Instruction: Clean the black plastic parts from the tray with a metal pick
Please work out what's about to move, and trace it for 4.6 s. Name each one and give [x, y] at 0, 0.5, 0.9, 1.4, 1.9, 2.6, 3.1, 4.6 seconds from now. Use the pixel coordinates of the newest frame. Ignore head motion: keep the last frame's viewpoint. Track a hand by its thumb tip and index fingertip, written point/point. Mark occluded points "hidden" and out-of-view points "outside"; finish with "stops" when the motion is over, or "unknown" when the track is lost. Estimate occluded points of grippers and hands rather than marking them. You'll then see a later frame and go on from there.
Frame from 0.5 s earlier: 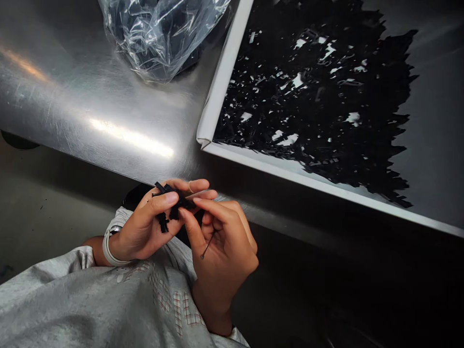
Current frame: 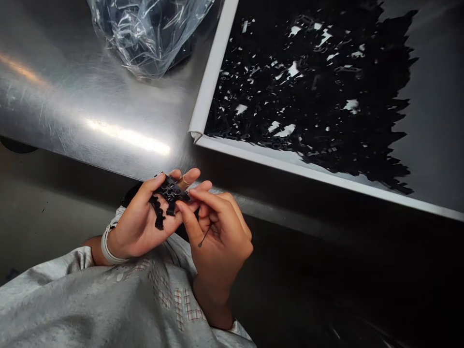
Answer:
handful of black plastic parts: [169, 195] [175, 194] [177, 198] [181, 197] [183, 199] [178, 196] [177, 198] [181, 194]
thin metal pick: [205, 235] [206, 244] [208, 250] [223, 240] [214, 247] [195, 258] [199, 258] [186, 256]
left hand: [168, 173]/[177, 175] [174, 177]/[187, 172] [179, 179]/[193, 175] [178, 175]/[210, 169] [173, 170]/[217, 171] [169, 170]/[209, 167] [169, 170]/[207, 169] [180, 176]/[203, 159]
right hand: [181, 201]/[185, 195] [190, 201]/[188, 197] [194, 204]/[193, 207] [203, 201]/[206, 202] [196, 208]/[201, 207] [179, 221]/[181, 219] [181, 222]/[180, 220] [174, 222]/[176, 218]

